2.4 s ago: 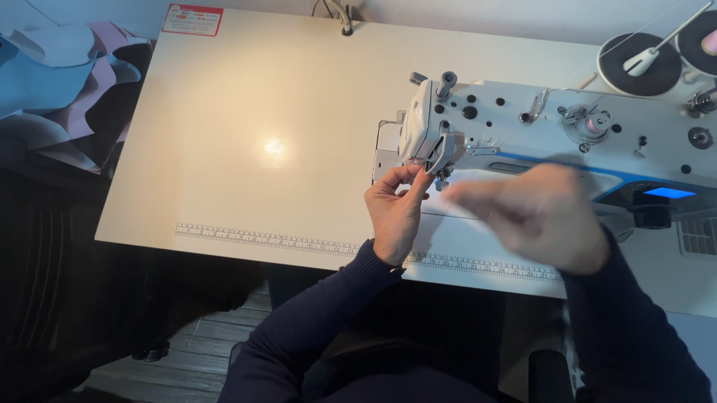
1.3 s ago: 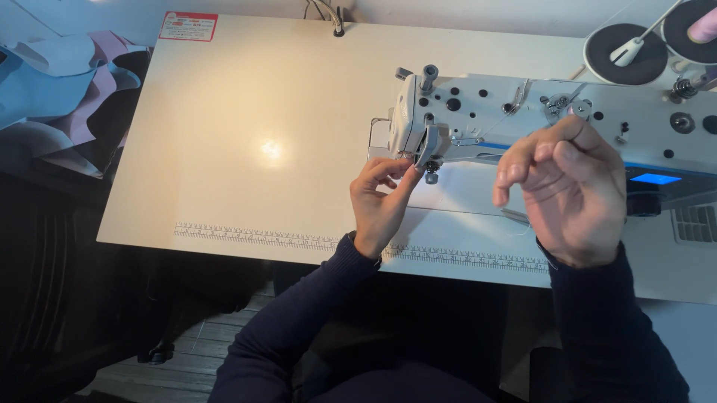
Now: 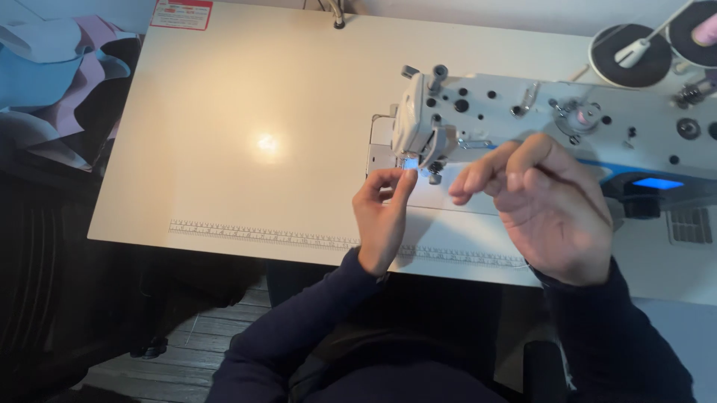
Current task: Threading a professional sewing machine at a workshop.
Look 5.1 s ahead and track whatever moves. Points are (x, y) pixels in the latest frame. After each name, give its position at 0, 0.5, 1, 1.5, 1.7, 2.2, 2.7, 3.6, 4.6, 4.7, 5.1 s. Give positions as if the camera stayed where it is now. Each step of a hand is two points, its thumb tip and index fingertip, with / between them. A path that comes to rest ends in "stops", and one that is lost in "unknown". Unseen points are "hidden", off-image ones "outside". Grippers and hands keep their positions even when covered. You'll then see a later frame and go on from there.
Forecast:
black-handled scissors: hidden (578, 256) (578, 256) (565, 238) (557, 236) (472, 324) (397, 324) (539, 237) stops
thin pale sewing thread: (437, 185) (485, 301) (367, 370) (338, 395) (333, 401) (341, 377) (337, 350) hidden (381, 244) (387, 253) (420, 228)
left hand: (416, 179)/(412, 177) (485, 327)/(478, 306) outside outside outside outside (309, 396)/(303, 395) (165, 334)/(141, 317) (371, 255)/(367, 243) (373, 262)/(376, 249) (392, 240)/(408, 220)
right hand: (535, 174)/(521, 194) (496, 194)/(475, 212) (420, 309)/(423, 297) (584, 249)/(591, 234) (578, 262)/(587, 243) (487, 358)/(476, 344) (432, 347)/(421, 348) (537, 259)/(551, 259) (399, 251)/(391, 240) (404, 258)/(396, 248) (426, 239)/(421, 221)

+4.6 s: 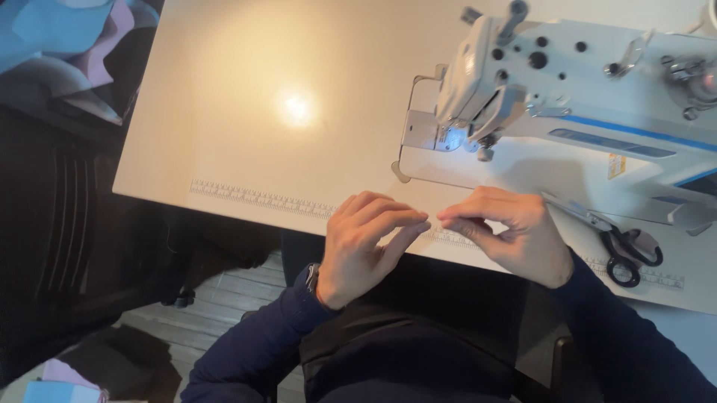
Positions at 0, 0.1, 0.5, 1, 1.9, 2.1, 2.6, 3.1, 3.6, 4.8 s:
thin pale sewing thread: (434, 218) (441, 229) (489, 205) (495, 120) (488, 117) (486, 121) (466, 130) (512, 153) (531, 178) (508, 126)
left hand: (422, 230)/(419, 216) (425, 238)/(431, 224) (454, 216)/(477, 194) (446, 130)/(456, 108) (456, 120)/(471, 106) (456, 130)/(468, 115) (422, 124)/(428, 124) (479, 167)/(479, 147) (503, 194)/(513, 180) (452, 137)/(471, 120)
right hand: (453, 227)/(444, 215) (458, 237)/(450, 225) (492, 218)/(491, 196) (509, 135)/(522, 112) (500, 130)/(498, 111) (501, 132)/(499, 113) (502, 141)/(511, 132) (559, 162)/(549, 149) (559, 171)/(544, 163) (517, 143)/(532, 118)

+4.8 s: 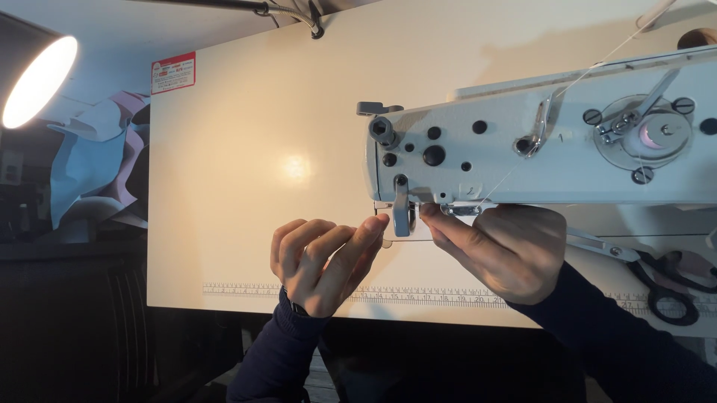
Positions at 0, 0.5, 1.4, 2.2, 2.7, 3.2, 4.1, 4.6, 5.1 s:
thin pale sewing thread: (417, 210) (412, 211) (418, 211) (398, 219) (403, 212) (416, 213) (355, 237) (311, 257) (394, 217)
left hand: (376, 222)/(374, 217) (385, 223)/(389, 212) (392, 215)/(390, 213) (366, 212)/(368, 217) (382, 217)/(381, 215) (383, 223)/(386, 218) (317, 232)/(321, 225) (262, 252)/(265, 245) (323, 299)/(318, 293)
right hand: (438, 218)/(431, 205) (432, 218)/(425, 207) (435, 216)/(429, 207) (433, 229)/(432, 217) (429, 226)/(428, 222) (444, 217)/(448, 217) (472, 252)/(483, 233) (491, 258)/(485, 240) (401, 213)/(381, 235)

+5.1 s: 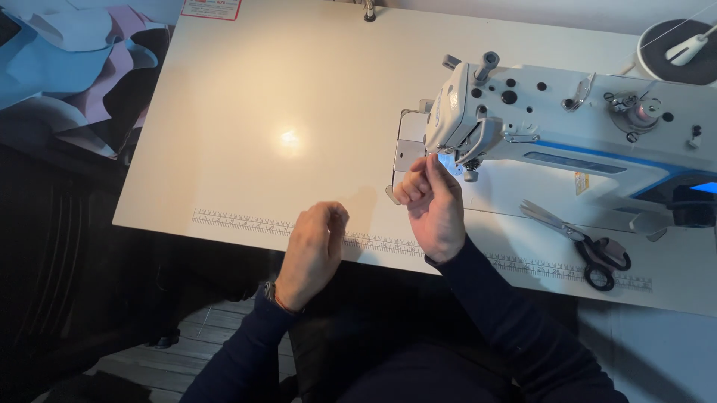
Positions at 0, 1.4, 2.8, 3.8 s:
thin pale sewing thread: (430, 159) (441, 205) (447, 215) (422, 217)
left hand: (341, 223)/(341, 214) (411, 218)/(443, 193) (436, 228)/(440, 219) (417, 236)/(408, 203)
right hand: (436, 157)/(414, 172) (440, 209)/(424, 227) (477, 216)/(455, 216) (430, 227)/(427, 213)

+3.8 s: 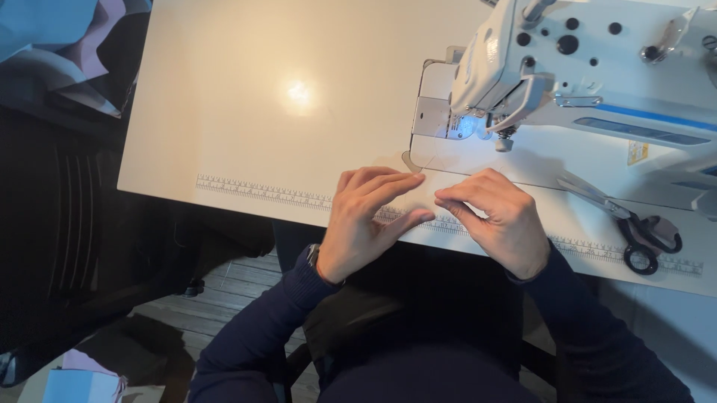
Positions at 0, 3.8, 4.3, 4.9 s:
thin pale sewing thread: (435, 195) (425, 92) (384, 97) (396, 228)
left hand: (429, 219)/(419, 181) (410, 97)/(410, 96) (247, 122)/(256, 120) (391, 290)/(398, 288)

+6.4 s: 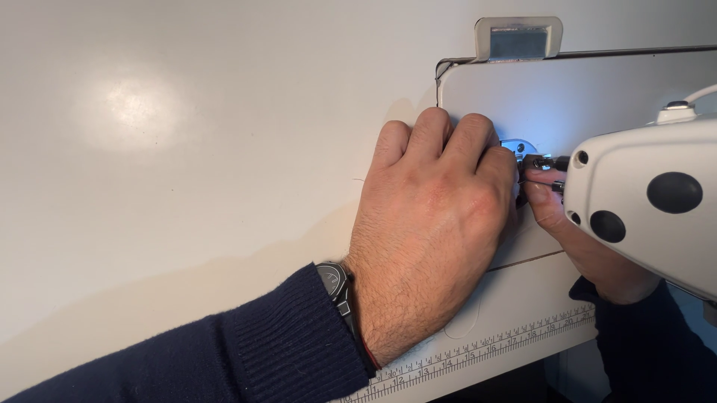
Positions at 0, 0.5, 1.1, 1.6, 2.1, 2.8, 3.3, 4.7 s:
thin pale sewing thread: (522, 184) (524, 184) (526, 181) (525, 189) (516, 254) (505, 289) (495, 378) (447, 151)
left hand: (493, 191)/(482, 167) (486, 195)/(478, 171) (489, 193)/(478, 172) (510, 197)/(505, 173) (506, 259)/(529, 235) (515, 199)/(478, 145) (503, 202)/(487, 118) (477, 172)/(435, 158)
right hand: (534, 188)/(540, 175) (537, 190)/(546, 173) (539, 186)/(547, 174) (533, 195)/(542, 171) (534, 277)/(553, 278) (491, 397)/(503, 400) outside outside

